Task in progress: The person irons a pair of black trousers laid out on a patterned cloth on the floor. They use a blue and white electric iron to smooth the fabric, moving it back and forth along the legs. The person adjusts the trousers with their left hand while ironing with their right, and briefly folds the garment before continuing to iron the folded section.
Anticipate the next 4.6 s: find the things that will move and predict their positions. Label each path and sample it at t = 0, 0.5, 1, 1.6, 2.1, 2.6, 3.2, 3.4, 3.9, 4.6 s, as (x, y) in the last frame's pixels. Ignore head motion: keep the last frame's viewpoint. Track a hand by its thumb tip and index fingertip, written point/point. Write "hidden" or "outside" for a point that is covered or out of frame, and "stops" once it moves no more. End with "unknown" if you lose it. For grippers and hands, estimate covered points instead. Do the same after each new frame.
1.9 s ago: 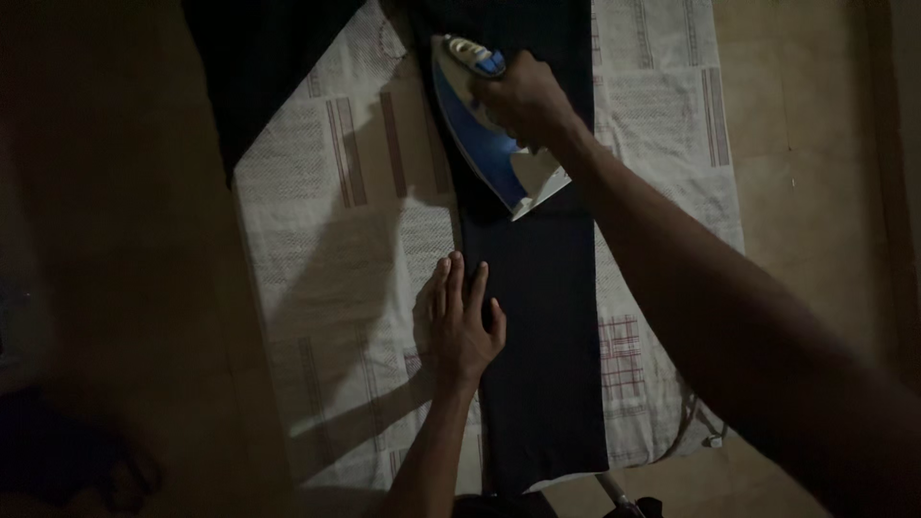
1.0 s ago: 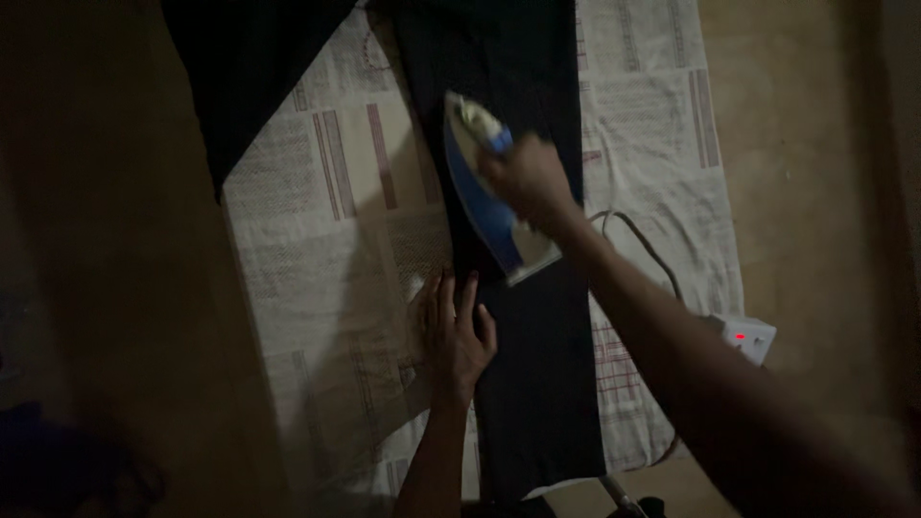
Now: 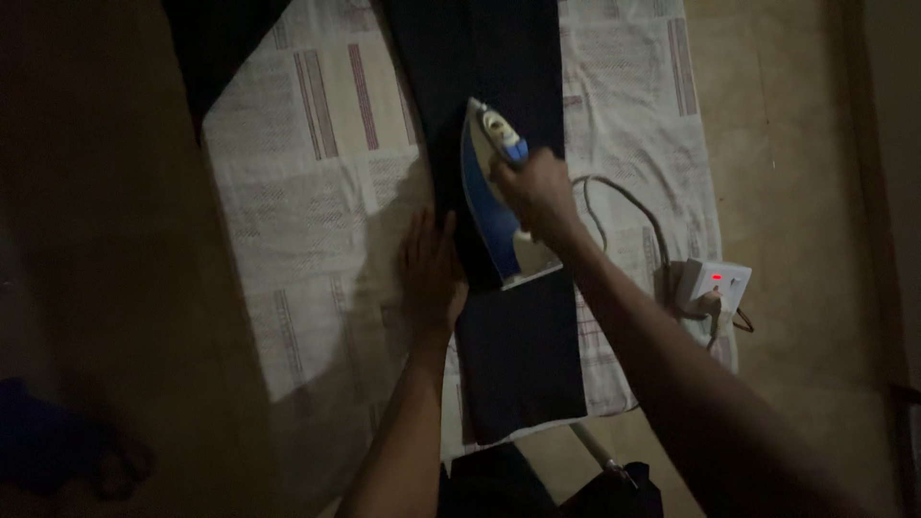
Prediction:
blue and white electric iron: (505, 199) (494, 198) (503, 252) (523, 207) (538, 311) (555, 270) (505, 286) (484, 248) (454, 247) (497, 363)
left hand: (453, 245)/(449, 209) (447, 255)/(450, 213) (449, 296)/(436, 263) (471, 309)/(454, 276) (462, 328)/(465, 280) (488, 374)/(467, 302) (496, 397)/(439, 318) (476, 398)/(439, 313) (405, 357)/(396, 289) (407, 360)/(412, 296)
right hand: (497, 159)/(500, 187) (483, 152)/(487, 181) (489, 222)/(504, 243) (519, 166)/(524, 186) (535, 287)/(544, 304) (550, 239)/(553, 253) (498, 259)/(510, 283) (475, 213)/(481, 235) (442, 225)/(456, 233) (501, 344)/(509, 359)

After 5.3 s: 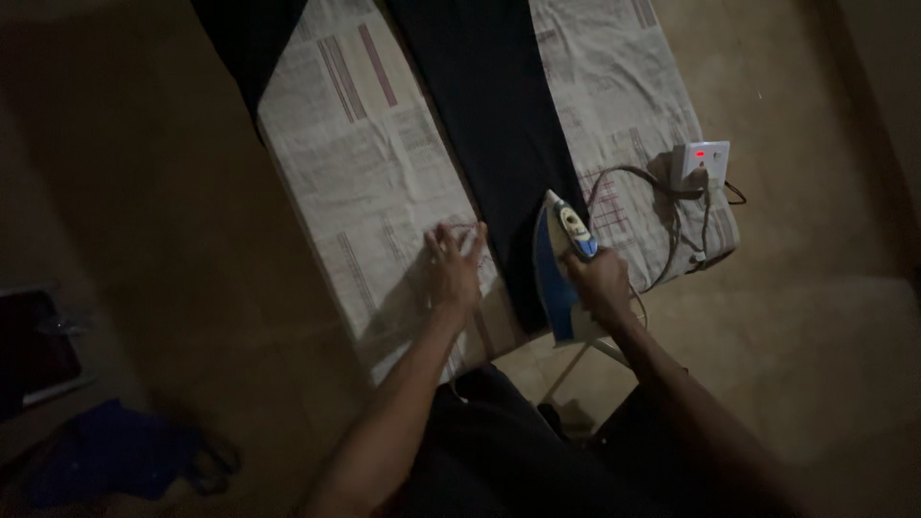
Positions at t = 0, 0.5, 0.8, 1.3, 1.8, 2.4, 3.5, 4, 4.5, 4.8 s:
blue and white electric iron: (570, 272) (595, 261) (573, 296) (519, 245) (467, 128) (463, 176) (440, 70) (405, 63) (412, 31) (401, 10)
left hand: (460, 270)/(482, 223) (512, 311)/(524, 295) (496, 330)/(517, 303) (469, 335)/(482, 303) (368, 218)/(373, 164) (366, 218)/(372, 139) (353, 146)/(352, 67) (311, 88)/(356, 26) (315, 87)/(360, 27) (311, 85)/(342, 35)
right hand: (566, 255)/(577, 275) (594, 240)/(601, 262) (566, 278)/(578, 288) (515, 221)/(532, 235) (463, 94)/(475, 119) (461, 150)/(469, 176) (438, 40)/(448, 65) (402, 41)/(414, 67) (411, 5)/(416, 28) outside

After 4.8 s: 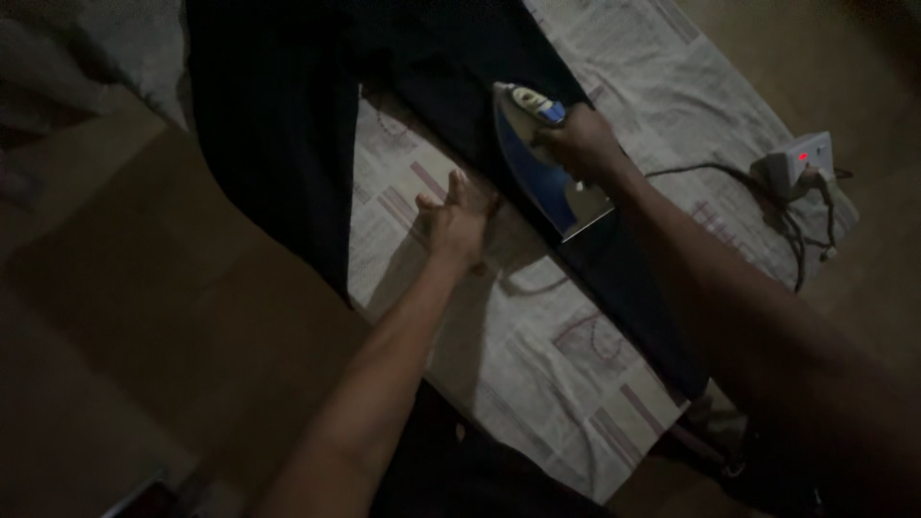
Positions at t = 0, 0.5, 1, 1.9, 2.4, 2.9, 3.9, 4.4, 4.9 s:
blue and white electric iron: (548, 163) (536, 163) (542, 92) (554, 80) (556, 75) (565, 146) (516, 106) (551, 83) (530, 171)
left hand: (477, 269)/(479, 203) (471, 241)/(478, 205) (478, 196)/(466, 156) (489, 97)/(489, 29) (484, 110)/(493, 32) (486, 115)/(496, 36) (480, 33)/outside (482, 105)/(488, 35) (484, 108)/(493, 44)
right hand: (535, 126)/(554, 135) (529, 131)/(549, 137) (538, 56)/(551, 78) (557, 54)/(570, 72) (557, 45)/(568, 72) (564, 125)/(568, 149) (520, 85)/(521, 110) (559, 56)/(562, 76) (531, 154)/(534, 171)

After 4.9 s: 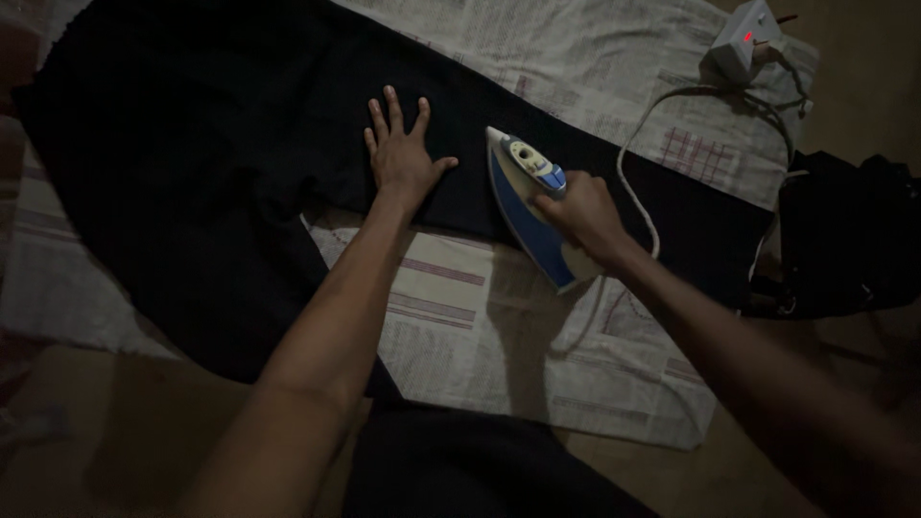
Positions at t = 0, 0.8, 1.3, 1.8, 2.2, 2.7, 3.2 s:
blue and white electric iron: (541, 210) (472, 131) (454, 182) (425, 122) (393, 91) (412, 136) (397, 127)
left hand: (453, 164)/(422, 102) (386, 179)/(338, 141) (352, 118)/(329, 73) (346, 124)/(302, 82) (368, 180)/(322, 153) (338, 225)/(312, 184) (318, 220)/(306, 187)
right hand: (534, 197)/(542, 204) (457, 109)/(477, 113) (452, 182)/(461, 165) (410, 106)/(431, 103) (375, 58)/(401, 54) (396, 118)/(417, 117) (370, 101)/(392, 105)

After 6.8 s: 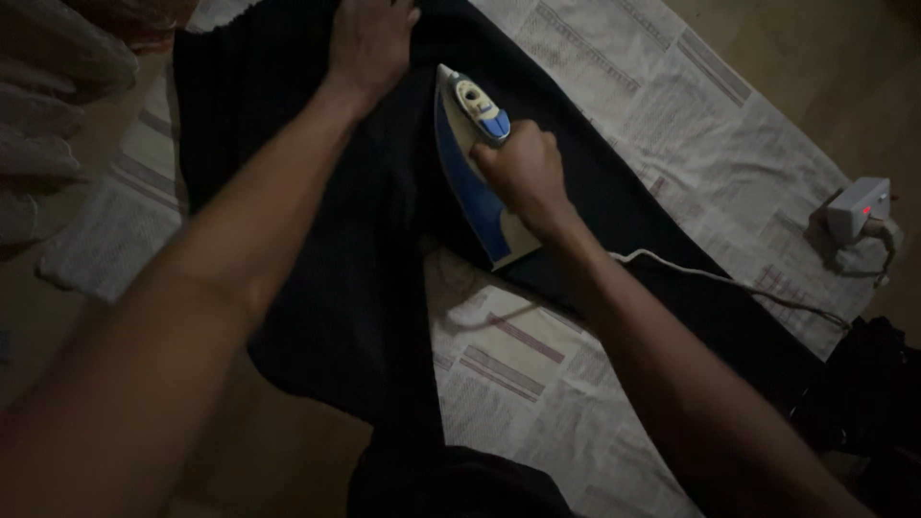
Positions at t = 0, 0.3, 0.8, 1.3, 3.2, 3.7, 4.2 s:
blue and white electric iron: (485, 170) (494, 152) (511, 156) (526, 176) (542, 195) (519, 135) (507, 146)
left hand: (410, 18)/outside (415, 14)/outside (438, 91)/(413, 34) (458, 162)/(424, 115) (450, 41)/(449, 4) unknown
right hand: (478, 149)/(492, 160) (488, 128)/(510, 142) (504, 129)/(518, 151) (523, 146)/(536, 167) (545, 170)/(550, 192) (516, 99)/(524, 117) (507, 118)/(521, 133)

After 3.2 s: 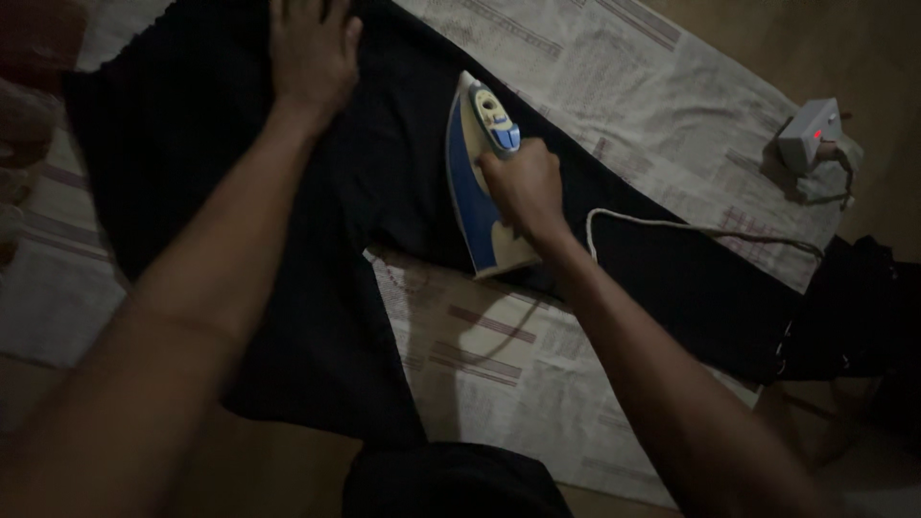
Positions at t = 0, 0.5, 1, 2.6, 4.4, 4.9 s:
blue and white electric iron: (489, 180) (455, 121) (444, 135) (464, 209) (372, 145) (413, 136)
right hand: (486, 153)/(497, 175) (442, 84)/(457, 101) (436, 105)/(456, 119) (451, 195)/(466, 189) (345, 116)/(365, 105) (393, 101)/(414, 108)

